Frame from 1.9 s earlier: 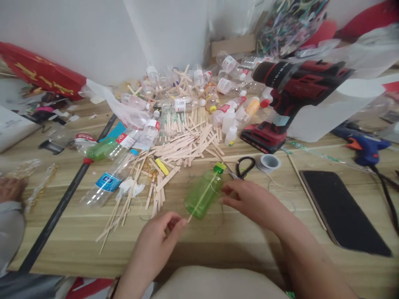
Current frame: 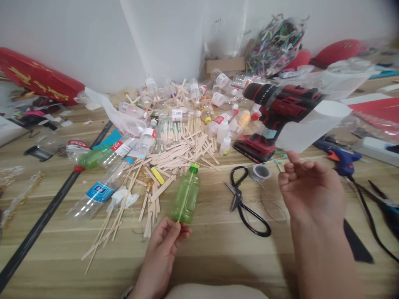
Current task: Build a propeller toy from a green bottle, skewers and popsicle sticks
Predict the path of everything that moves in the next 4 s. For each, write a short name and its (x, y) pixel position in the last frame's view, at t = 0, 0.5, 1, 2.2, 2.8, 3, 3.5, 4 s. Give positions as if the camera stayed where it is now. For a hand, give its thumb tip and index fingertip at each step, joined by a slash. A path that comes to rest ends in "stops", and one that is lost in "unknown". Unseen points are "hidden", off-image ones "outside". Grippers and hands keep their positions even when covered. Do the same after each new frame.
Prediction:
green plastic bottle with skewer: (186, 195) (194, 198) (196, 199) (196, 199) (198, 199) (198, 200) (194, 198) (194, 200)
thin beige string: (272, 198) (264, 205) stops
yellow rubber band: hidden hidden (145, 199) (178, 246) (202, 234) (202, 233) (199, 233) (198, 233)
left hand: (184, 222)/(179, 230) (193, 227)/(192, 233) (148, 208)/(150, 212) (176, 240)/(188, 239) (201, 230)/(205, 235) (201, 229)/(204, 233) (199, 227)/(202, 234) (200, 228)/(200, 238)
right hand: (306, 163)/(302, 167) (267, 192)/(277, 209) (261, 200)/(266, 198) (201, 261)/(198, 271) (202, 235)/(205, 246) (201, 235)/(203, 247) (198, 227)/(202, 242) (195, 231)/(202, 246)

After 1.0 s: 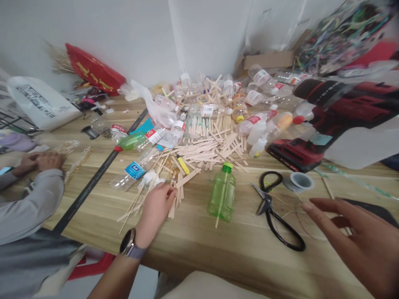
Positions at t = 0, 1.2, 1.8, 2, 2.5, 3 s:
yellow rubber band: (173, 184) (203, 232) (226, 228) (226, 228) stops
left hand: (175, 192)/(176, 197) (204, 225)/(211, 229) (228, 223)/(228, 231) (227, 222)/(228, 228) (226, 220)/(226, 229) (226, 221)/(223, 231)
right hand: (301, 210)/(306, 210) (226, 251)/(221, 260) (227, 228)/(227, 240) (225, 228)/(224, 241) (225, 220)/(225, 235) (222, 223)/(226, 240)

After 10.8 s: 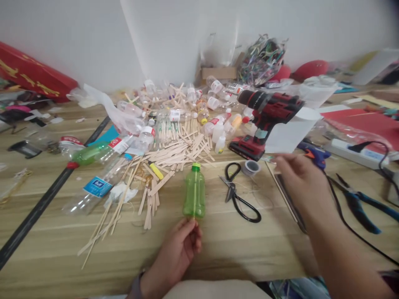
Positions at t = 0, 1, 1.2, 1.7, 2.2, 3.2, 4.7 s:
yellow rubber band: (196, 221) (205, 220) (204, 216) (207, 228) (209, 226) (200, 218) (198, 217)
left hand: (200, 220)/(196, 227) (206, 219)/(205, 229) (204, 216)/(204, 227) (203, 216)/(201, 229) (201, 217)/(200, 225) (202, 216)/(203, 229) (203, 225)/(203, 236)
right hand: (272, 161)/(269, 160) (206, 220)/(205, 225) (206, 216)/(206, 227) (216, 231)/(213, 240) (228, 235)/(215, 236) (200, 221)/(193, 227) (196, 216)/(199, 225)

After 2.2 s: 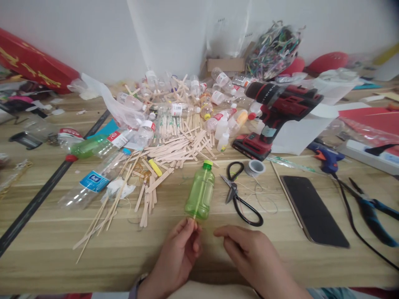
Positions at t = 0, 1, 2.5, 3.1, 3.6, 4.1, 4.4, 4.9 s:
green plastic bottle with skewer: (201, 192) (193, 189) (194, 186) (194, 184) (200, 184) (198, 185) (200, 184) (195, 186)
yellow rubber band: (206, 228) (197, 220) (195, 219) (192, 217) (196, 229) (185, 218) (188, 215) (194, 221)
left hand: (198, 220)/(196, 227) (199, 219)/(200, 231) (199, 228)/(199, 238) (202, 226)/(199, 231) (192, 241)/(188, 253) (167, 228)/(177, 230) (164, 220)/(175, 214) (196, 221)/(192, 238)
right hand: (226, 239)/(212, 240) (196, 225)/(190, 228) (192, 219)/(195, 227) (193, 215)/(193, 220) (195, 216)/(194, 223) (199, 219)/(202, 226) (200, 219)/(202, 223) (194, 219)/(196, 229)

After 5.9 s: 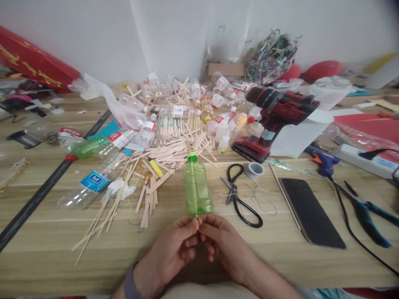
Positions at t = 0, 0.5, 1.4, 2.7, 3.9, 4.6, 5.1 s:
yellow rubber band: (199, 219) (201, 220) (205, 226) (193, 218) (200, 219) (201, 217) (198, 224)
left hand: (202, 224)/(198, 228) (203, 224)/(199, 228) (199, 223)/(195, 230) (179, 226)/(186, 227) (203, 217)/(202, 230) (199, 215)/(199, 223) (193, 214)/(191, 225)
right hand: (193, 223)/(195, 229) (199, 220)/(204, 233) (213, 233)/(216, 251) (200, 215)/(203, 226) (193, 221)/(198, 237) (207, 219)/(211, 228) (208, 236)/(202, 242)

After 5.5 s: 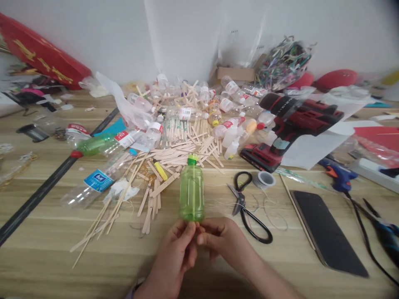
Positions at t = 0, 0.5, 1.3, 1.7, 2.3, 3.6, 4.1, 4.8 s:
green plastic bottle with skewer: (191, 190) (197, 187) (202, 183) (192, 188) (192, 184) hidden (200, 194) (196, 189)
yellow rubber band: (197, 228) (197, 225) (194, 218) (195, 228) (197, 217) (208, 232) (203, 236) (195, 221)
left hand: (198, 219)/(199, 233) (198, 222)/(198, 243) (185, 217)/(189, 228) (197, 227)/(191, 240) (202, 221)/(196, 232) unknown
right hand: (190, 236)/(190, 241) (194, 222)/(197, 235) (197, 219)/(196, 226) (195, 225)/(195, 231) (198, 223)/(199, 230) (215, 228)/(227, 251) (203, 245)/(215, 261) (193, 226)/(194, 236)

